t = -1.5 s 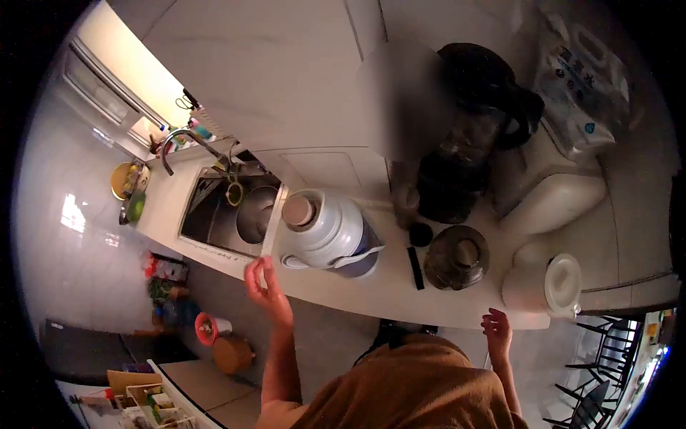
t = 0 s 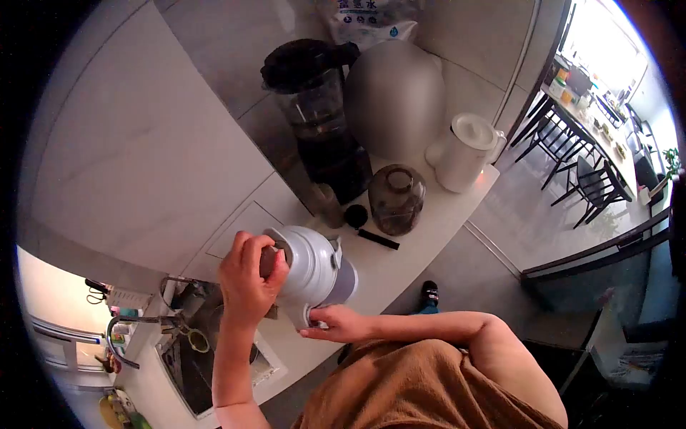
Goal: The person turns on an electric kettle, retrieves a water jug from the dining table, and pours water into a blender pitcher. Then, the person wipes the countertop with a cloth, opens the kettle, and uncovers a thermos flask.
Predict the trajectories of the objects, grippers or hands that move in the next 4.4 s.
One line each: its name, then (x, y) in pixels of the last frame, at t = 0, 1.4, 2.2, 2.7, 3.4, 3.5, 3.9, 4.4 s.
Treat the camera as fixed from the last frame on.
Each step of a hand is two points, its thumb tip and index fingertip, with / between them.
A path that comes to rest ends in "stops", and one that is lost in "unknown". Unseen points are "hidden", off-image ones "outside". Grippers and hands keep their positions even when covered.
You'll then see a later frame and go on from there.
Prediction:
white and blue thermos flask: (314, 272) (427, 267) (472, 213) (473, 208) stops
round thermos stopper: (272, 261) hidden (429, 260) (428, 253) stops
left hand: (280, 253)/(271, 243) (379, 306)/(373, 265) (440, 228)/(443, 215) (435, 217)/(447, 217) (425, 212)/(448, 215) (424, 212)/(447, 214) (428, 214)/(451, 220) (427, 215)/(451, 220)
right hand: (304, 337)/(314, 329) (463, 292)/(463, 289) (499, 190)/(500, 201) (482, 175)/(491, 191) (470, 169)/(480, 187) stops

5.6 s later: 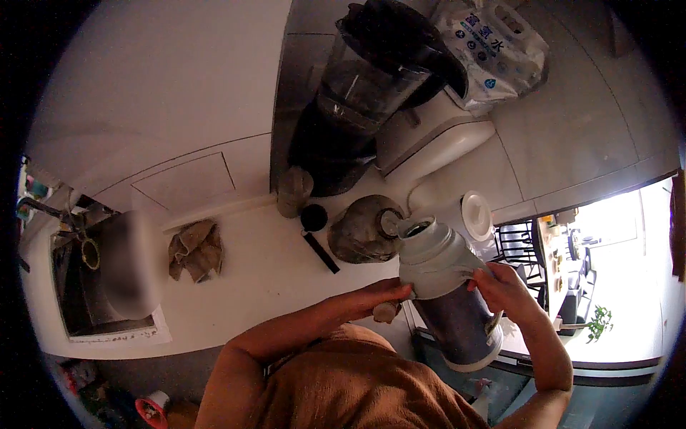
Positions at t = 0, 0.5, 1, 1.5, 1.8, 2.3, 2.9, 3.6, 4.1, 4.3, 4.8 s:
white and blue thermos flask: (447, 291) (447, 292) (446, 292) (437, 286) (434, 293) (378, 314) (266, 281) (196, 257) stops
round thermos stopper: (385, 311) (384, 311) (384, 311) (379, 307) (375, 320) (308, 336) (217, 347) (152, 318) (160, 269) (158, 267) (152, 263)
left hand: (410, 284)/(414, 292) (408, 285)/(415, 291) (411, 282)/(414, 294) (415, 288)/(414, 276) (413, 304)/(400, 279) (353, 354)/(342, 301) (223, 342)/(212, 278) (142, 295)/(137, 251) (145, 256)/(149, 237) (171, 271)/(174, 241) (198, 285)/(196, 230)
right hand: (478, 270)/(474, 288) (477, 270)/(473, 289) (478, 271)/(474, 288) (475, 283)/(470, 294) (470, 306)/(465, 307) (453, 334)/(438, 316) (336, 309)/(321, 297) (233, 299)/(241, 314) (233, 303)/(227, 309) (231, 311)/(231, 320) (235, 313)/(230, 315)

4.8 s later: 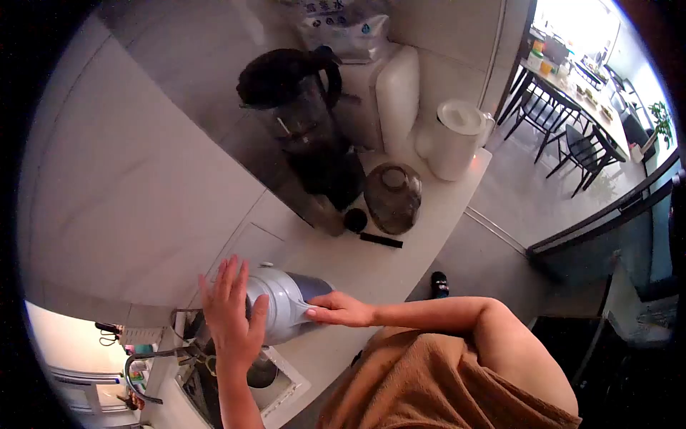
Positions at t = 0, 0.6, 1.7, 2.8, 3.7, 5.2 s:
black jug lid with strap: (356, 221) (356, 221) (357, 288) (386, 269) (397, 276) (366, 343)
left hand: (264, 297)/(246, 267) (241, 342)/(200, 316) (348, 306)/(364, 300) (376, 258)/(388, 251) (386, 270)/(393, 263) (354, 344)/(360, 336)
right hand: (310, 311)/(317, 321) (368, 274)/(361, 246) (365, 300)/(355, 273) (486, 162)/(487, 154) (481, 133)/(477, 129) (482, 134)/(481, 132)

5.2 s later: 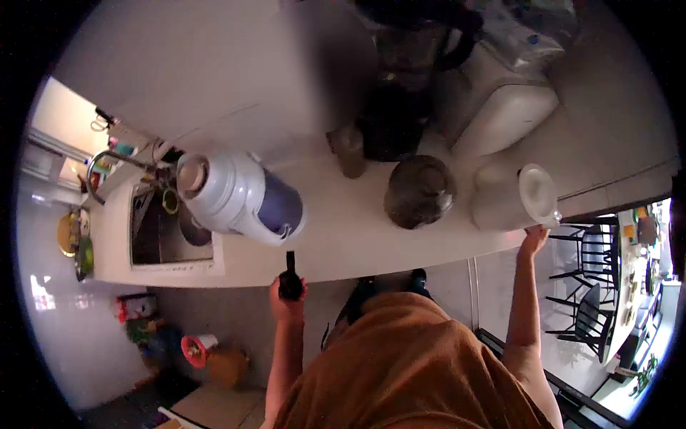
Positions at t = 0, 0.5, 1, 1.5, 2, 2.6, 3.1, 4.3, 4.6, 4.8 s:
black jug lid with strap: (289, 284) (333, 263) (353, 263) (364, 259) (363, 253) (363, 250) (375, 243) (375, 259) stops
left hand: (278, 278)/(289, 275) (317, 254)/(331, 251) (340, 252)/(353, 251) (351, 247)/(363, 248) (349, 241)/(362, 243) (355, 239)/(366, 240) (364, 228)/(373, 229) (362, 249)/(372, 248) stops
right hand: (539, 221)/(540, 218) (540, 219)/(537, 214) (537, 219)/(535, 213) (539, 218)/(536, 215) (545, 215)/(548, 211) (544, 211)/(543, 206) (547, 206)/(539, 209) (554, 209)/(546, 209) stops

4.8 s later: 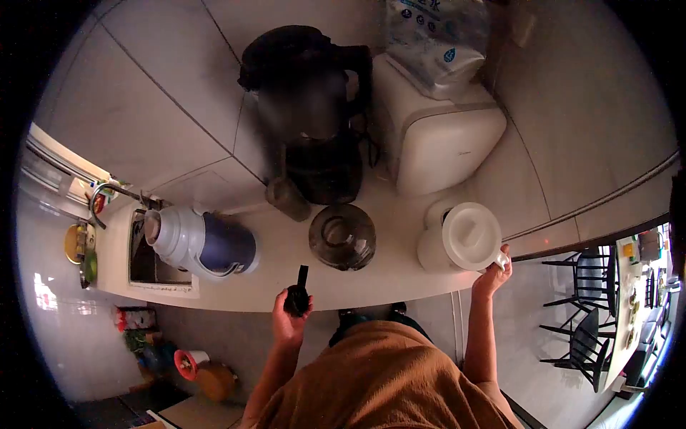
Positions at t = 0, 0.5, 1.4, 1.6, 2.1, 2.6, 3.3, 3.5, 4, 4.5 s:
black jug lid with strap: (297, 299) (301, 298) (302, 301) (297, 302) (289, 305) (293, 303) (297, 298) (296, 301) (294, 307) (265, 318)
left hand: (284, 291)/(297, 290) (288, 288)/(300, 289) (288, 292)/(301, 291) (284, 293)/(297, 292) (276, 298)/(289, 295) (280, 296)/(292, 295) (286, 289)/(297, 288) (285, 293)/(294, 291) (290, 305)/(292, 296) (255, 311)/(264, 310)
right hand: (504, 249)/(497, 251) (504, 249)/(496, 247) (502, 250)/(495, 248) (503, 251)/(497, 249) (503, 246)/(500, 241) (501, 248)/(501, 242) (496, 261)/(497, 255) (478, 283)/(482, 277) (406, 303)/(406, 306) (367, 304)/(369, 306)

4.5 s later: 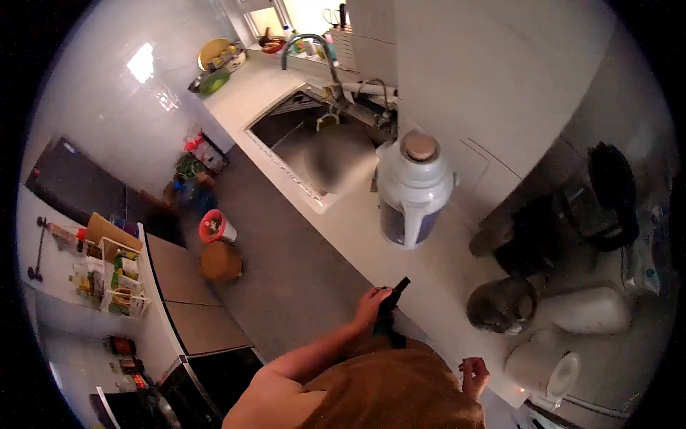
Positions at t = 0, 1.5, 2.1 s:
black jug lid with strap: (388, 301) (312, 323) (225, 256)
left hand: (389, 290)/(392, 293) (316, 319)/(315, 312) (221, 247)/(228, 249)
right hand: (468, 361)/(467, 363) (379, 381)/(385, 381) (291, 286)/(298, 285)

